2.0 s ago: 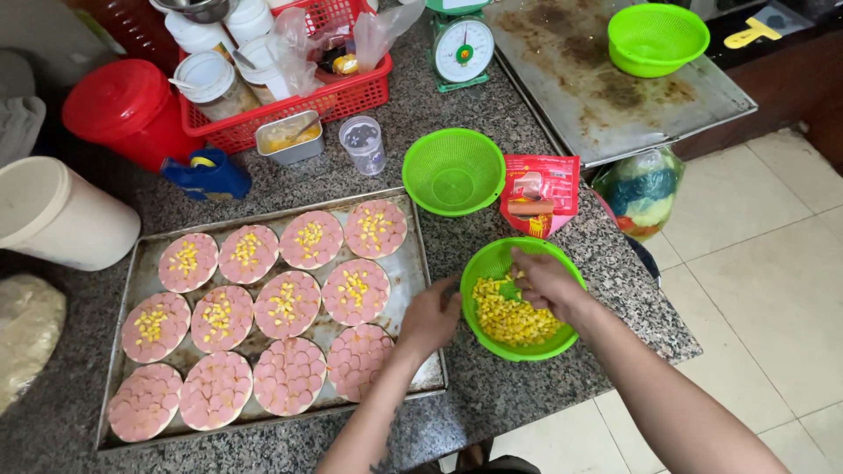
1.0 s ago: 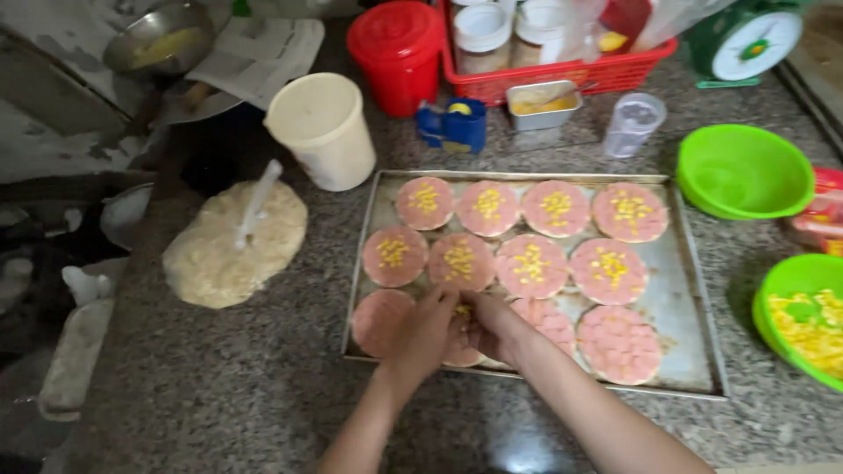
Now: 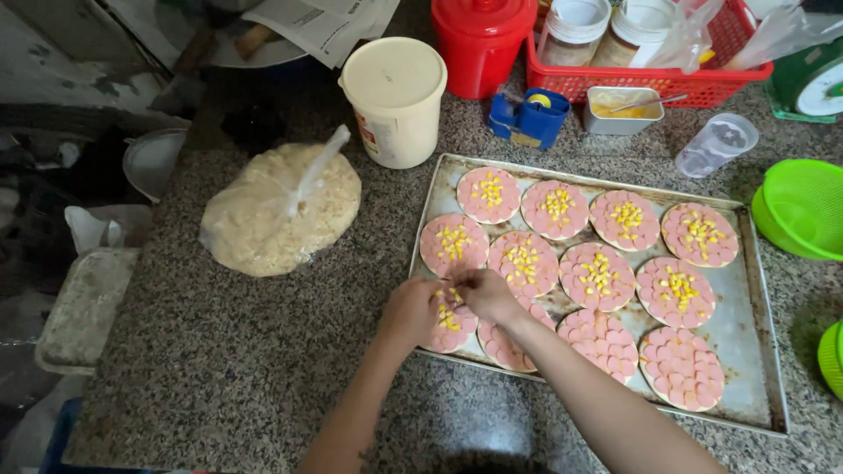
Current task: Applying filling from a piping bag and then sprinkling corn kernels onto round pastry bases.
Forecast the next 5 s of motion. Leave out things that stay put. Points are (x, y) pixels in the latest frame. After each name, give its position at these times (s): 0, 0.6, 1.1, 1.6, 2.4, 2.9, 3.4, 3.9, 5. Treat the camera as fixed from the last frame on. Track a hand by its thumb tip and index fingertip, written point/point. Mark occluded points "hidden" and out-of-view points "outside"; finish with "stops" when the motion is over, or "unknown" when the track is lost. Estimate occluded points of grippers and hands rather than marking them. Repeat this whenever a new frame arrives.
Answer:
handful of yellow corn kernels: hidden hidden hidden hidden hidden hidden hidden outside (702, 332)
left hand: (436, 301)/(446, 294) (434, 302)/(439, 297) (430, 305)/(435, 302) (436, 308)/(433, 302) (579, 289)/(585, 289) (779, 331)/(782, 318) outside/(828, 352) (828, 359)/(795, 335) (656, 342)/(648, 312)
right hand: (452, 298)/(445, 294) (462, 295)/(459, 289) (461, 298)/(457, 296) (475, 286)/(469, 289) (560, 271)/(541, 283) outside outside outside (647, 293)/(637, 306)

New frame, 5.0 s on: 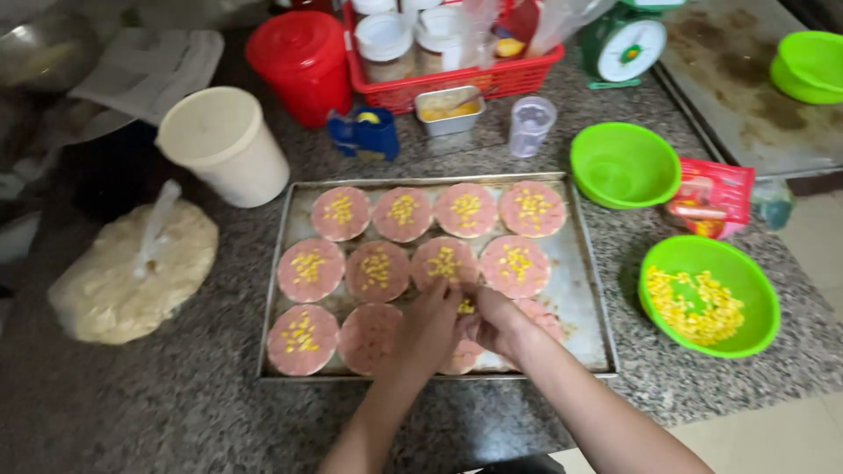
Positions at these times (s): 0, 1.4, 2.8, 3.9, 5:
handful of yellow corn kernels: (465, 305) (382, 338) (373, 344) stops
left hand: (472, 321)/(461, 295) (364, 347)/(368, 341) (363, 349)/(359, 340) (490, 323)/(512, 308) (654, 303)/(635, 292)
right hand: (458, 279)/(452, 293) (391, 325)/(389, 320) (387, 344)/(377, 341) (501, 290)/(490, 307) (661, 285)/(658, 285)

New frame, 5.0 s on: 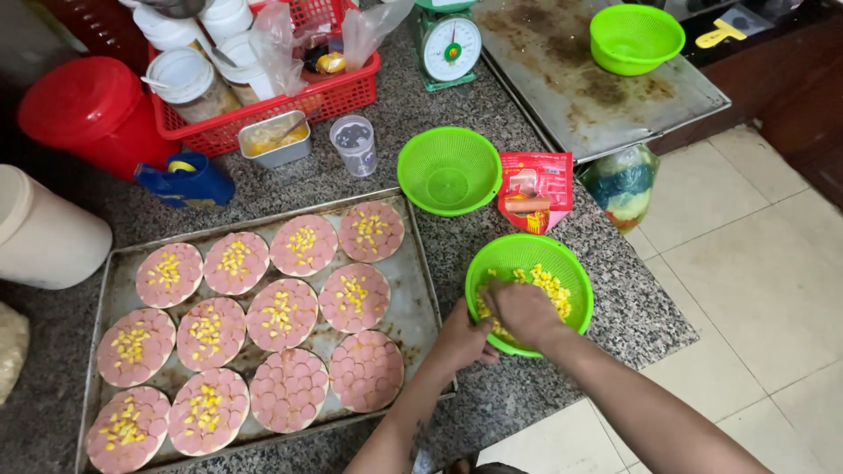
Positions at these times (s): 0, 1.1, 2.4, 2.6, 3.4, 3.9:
handful of yellow corn kernels: hidden (438, 297) (301, 401) stops
left hand: (491, 320)/(481, 307) (380, 326)/(382, 309) (269, 397)/(278, 395) (267, 407)/(273, 403) (269, 412)/(274, 407) (258, 414)/(271, 399)
right hand: (497, 299)/(499, 298) (425, 274)/(430, 293) (309, 381)/(304, 378) (300, 389)/(300, 381) (309, 404)/(313, 395) (316, 399)/(313, 392)

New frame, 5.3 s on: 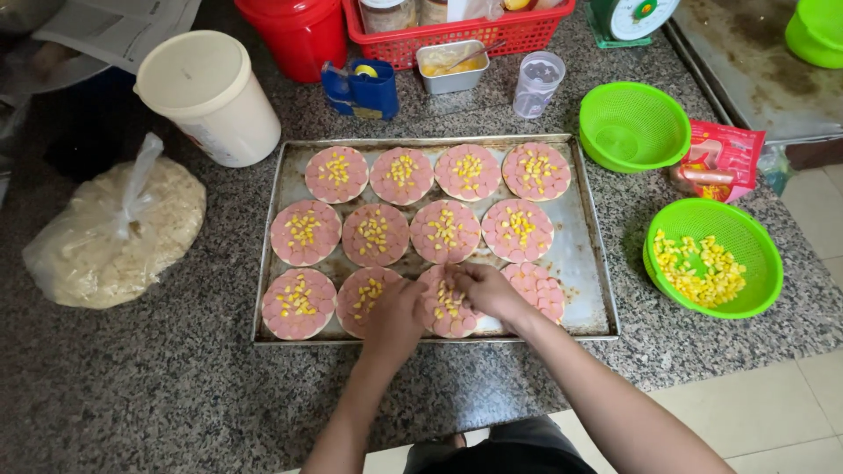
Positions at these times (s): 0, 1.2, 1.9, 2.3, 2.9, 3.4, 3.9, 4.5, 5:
handful of yellow corn kernels: hidden hidden hidden (703, 244) (695, 239) (554, 273) (535, 295) (530, 298) (527, 297)
left hand: (419, 303)/(427, 291) (549, 263)/(557, 250) (652, 259)/(621, 249) (649, 253)/(625, 252) (586, 244)/(576, 233) (579, 275)/(567, 252) (538, 298)/(536, 292) (520, 284)/(530, 279) (514, 304)/(522, 299)
right hand: (455, 274)/(446, 280) (677, 231)/(662, 237) (648, 256)/(648, 256) (706, 226)/(688, 233) (692, 217)/(678, 222) (555, 246)/(544, 257) (534, 288)/(531, 287) (534, 289)/(529, 279) (542, 287)/(527, 283)

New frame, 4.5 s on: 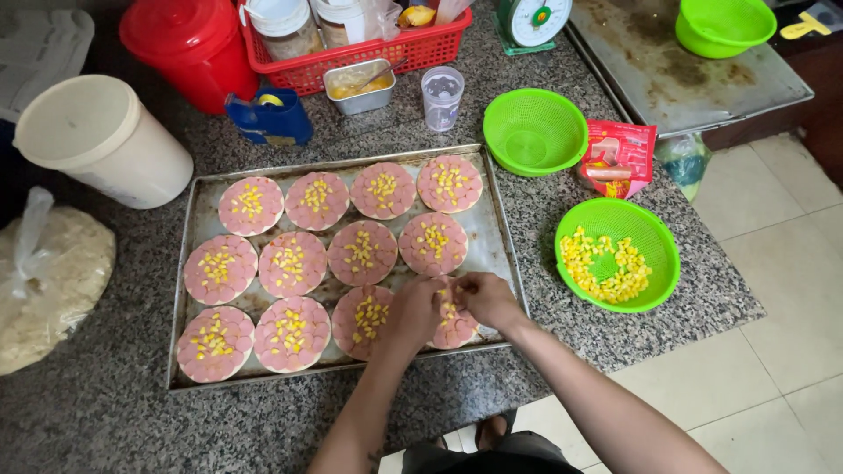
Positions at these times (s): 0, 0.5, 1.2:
left hand: (436, 298)/(447, 291) (428, 320)/(438, 313) (433, 322)/(439, 309)

